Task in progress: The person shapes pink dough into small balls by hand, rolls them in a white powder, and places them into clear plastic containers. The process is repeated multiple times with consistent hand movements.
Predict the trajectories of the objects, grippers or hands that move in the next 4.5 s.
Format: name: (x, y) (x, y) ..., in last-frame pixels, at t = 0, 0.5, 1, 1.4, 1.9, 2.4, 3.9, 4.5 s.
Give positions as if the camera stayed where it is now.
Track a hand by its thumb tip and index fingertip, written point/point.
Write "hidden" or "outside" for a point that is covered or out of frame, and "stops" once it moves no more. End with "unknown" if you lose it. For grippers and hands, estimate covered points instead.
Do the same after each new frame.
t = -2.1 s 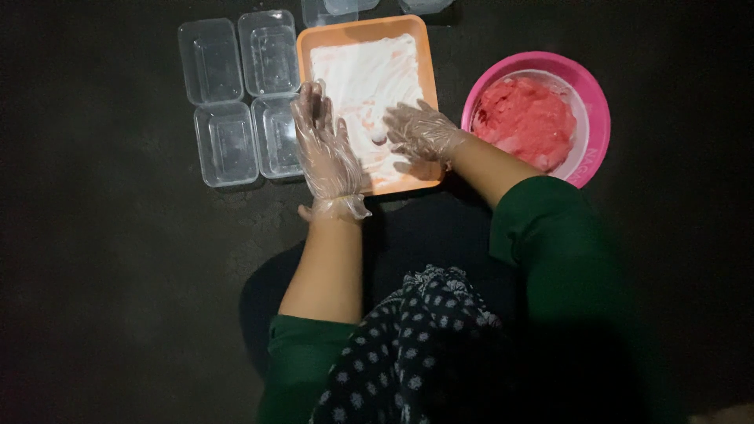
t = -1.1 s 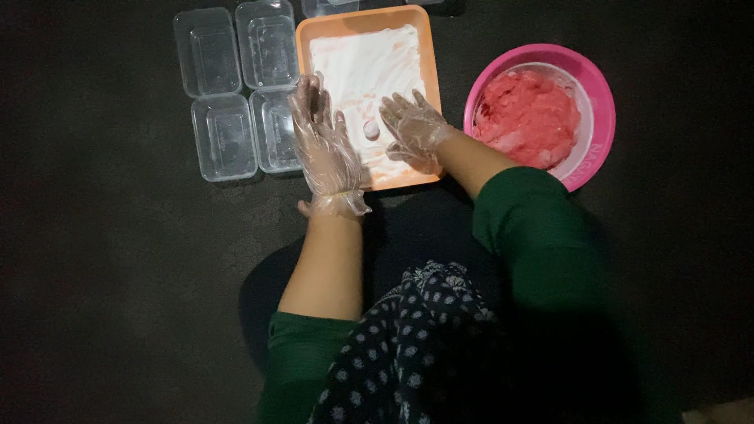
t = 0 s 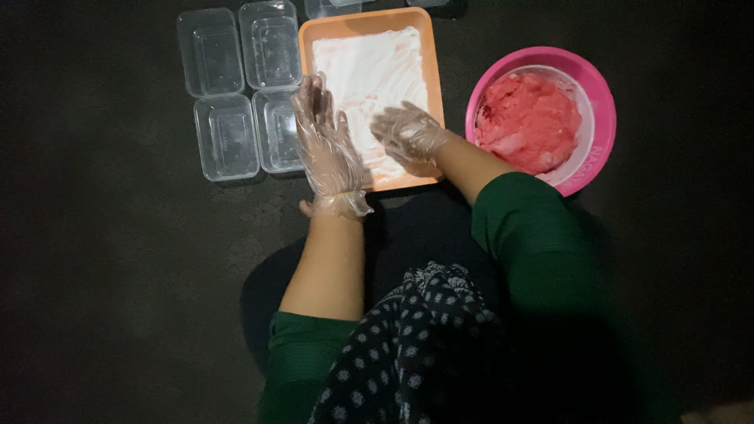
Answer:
small powder-coated dough ball: hidden (382, 114) (376, 107) (389, 94) (390, 94) (393, 108) (389, 107) (279, 118)
left hand: (293, 103)/(307, 76) (293, 101)/(305, 76) (293, 101)/(305, 78) (292, 104)/(305, 78) (290, 103)/(303, 79) (287, 101)/(300, 79) (314, 104)/(309, 81) (152, 154)/(158, 111)
right hand: (397, 121)/(380, 112) (385, 125)/(386, 105) (394, 132)/(389, 124) (387, 96)/(382, 83) (382, 102)/(381, 90) (393, 97)/(387, 96) (383, 114)/(382, 104) (281, 123)/(270, 113)

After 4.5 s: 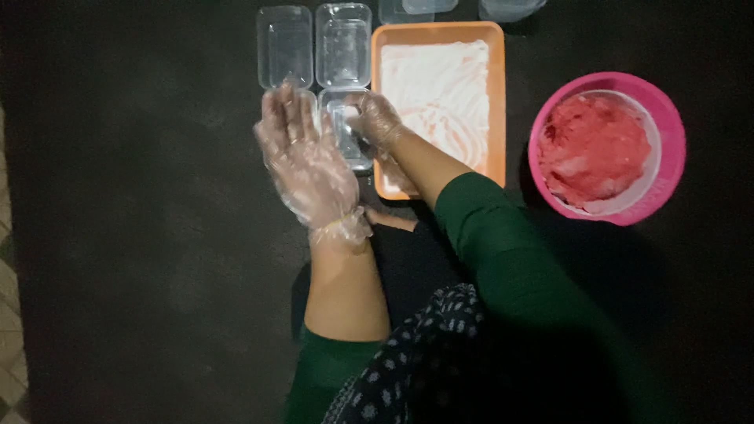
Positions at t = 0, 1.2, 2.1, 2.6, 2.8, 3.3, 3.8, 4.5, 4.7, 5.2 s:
small powder-coated dough ball: (350, 113) (343, 96) (348, 101) stops
left hand: (259, 136)/(268, 94) (242, 151)/(247, 123) (272, 129)/(277, 110) (382, 111)/(386, 99) (433, 110)/(433, 99) (545, 147)/(542, 141) (579, 162)/(576, 153) stops
right hand: (350, 118)/(340, 107) (347, 100)/(353, 96) (438, 95)/(434, 88) (625, 112)/(622, 121) (635, 123)/(627, 122) (623, 124)/(617, 99) (616, 135)/(621, 104) (620, 131)/(623, 122) (631, 130)/(623, 123) (659, 116)/(649, 113)

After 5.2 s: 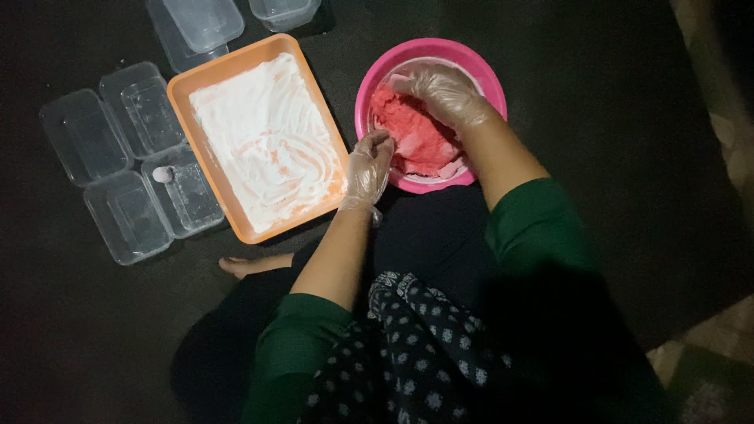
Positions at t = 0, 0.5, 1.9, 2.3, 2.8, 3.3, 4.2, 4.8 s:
small piece of pink dough: hidden (425, 85) (456, 63) (450, 64) (443, 75) (440, 85) (413, 105) (396, 119)
left hand: (390, 142)/(389, 135) (393, 143)/(390, 135) (396, 144)/(395, 136) (431, 116)/(414, 81) (428, 91)/(413, 75) (438, 108)/(419, 87) (375, 85)/(422, 80) (394, 117)/(396, 102)
right hand: (396, 81)/(396, 80) (420, 97)/(418, 99) (445, 78)/(450, 66) (440, 80)/(441, 68) (433, 90)/(433, 74) (442, 101)/(438, 90) (410, 114)/(415, 103) (384, 133)/(386, 110)

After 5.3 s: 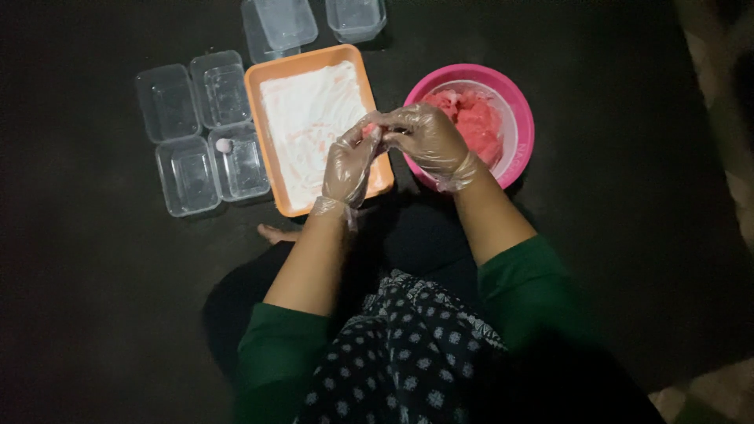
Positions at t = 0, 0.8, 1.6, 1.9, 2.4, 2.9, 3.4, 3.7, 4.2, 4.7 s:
small piece of pink dough: (371, 128) (344, 149) (346, 150) (348, 145) (331, 139) (343, 143) (349, 149) (355, 162) (352, 145) (357, 151)
left hand: (382, 126)/(375, 112) (355, 150)/(348, 142) (343, 150)/(338, 145) (340, 147)/(335, 142) (326, 135)/(324, 130) (351, 154)/(350, 133) (340, 150)/(335, 144) (351, 158)/(347, 153) (357, 153)/(349, 142) (358, 157)/(349, 148)
right hand: (367, 141)/(364, 122) (338, 160)/(337, 136) (354, 147)/(353, 137) (359, 143)/(358, 133) (377, 127)/(378, 116) (345, 148)/(349, 129) (364, 165)/(350, 125) (354, 172)/(342, 139) (359, 141)/(351, 128) (346, 162)/(348, 139)

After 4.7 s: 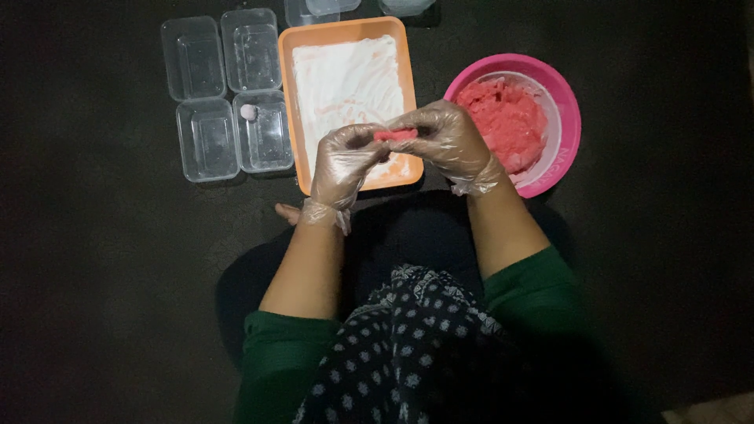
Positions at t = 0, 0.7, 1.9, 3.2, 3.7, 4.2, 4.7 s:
small piece of pink dough: (396, 135) (389, 131) (347, 117) (383, 130) (359, 123) (371, 108) (395, 127)
left hand: (395, 142)/(386, 131) (378, 138)/(373, 128) (346, 116)/(342, 111) (387, 137)/(380, 123) (365, 122)/(361, 112) (361, 116)/(365, 94) (396, 136)/(394, 115)
right hand: (385, 147)/(390, 121) (403, 125)/(409, 117) (435, 108)/(439, 93) (390, 137)/(396, 125) (412, 127)/(416, 111) (406, 127)/(419, 112) (387, 151)/(403, 120)

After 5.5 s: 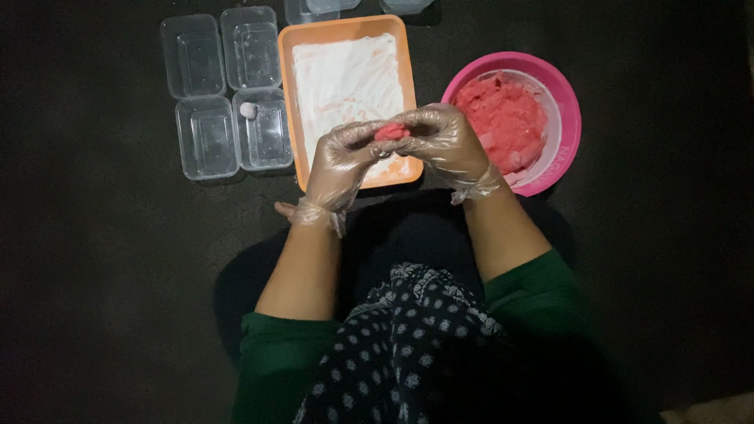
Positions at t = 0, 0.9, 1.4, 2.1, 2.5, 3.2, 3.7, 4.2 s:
left hand: (397, 141)/(389, 121) (376, 129)/(375, 122) (363, 124)/(361, 113) (380, 127)/(393, 113) (392, 138)/(395, 129) (391, 134)/(382, 127) (377, 129)/(369, 119) (359, 118)/(352, 112)
right hand: (379, 148)/(383, 119) (408, 123)/(411, 117) (422, 119)/(430, 116) (395, 141)/(406, 123) (386, 163)/(393, 106) (393, 145)/(398, 115) (408, 129)/(414, 114) (428, 122)/(431, 103)

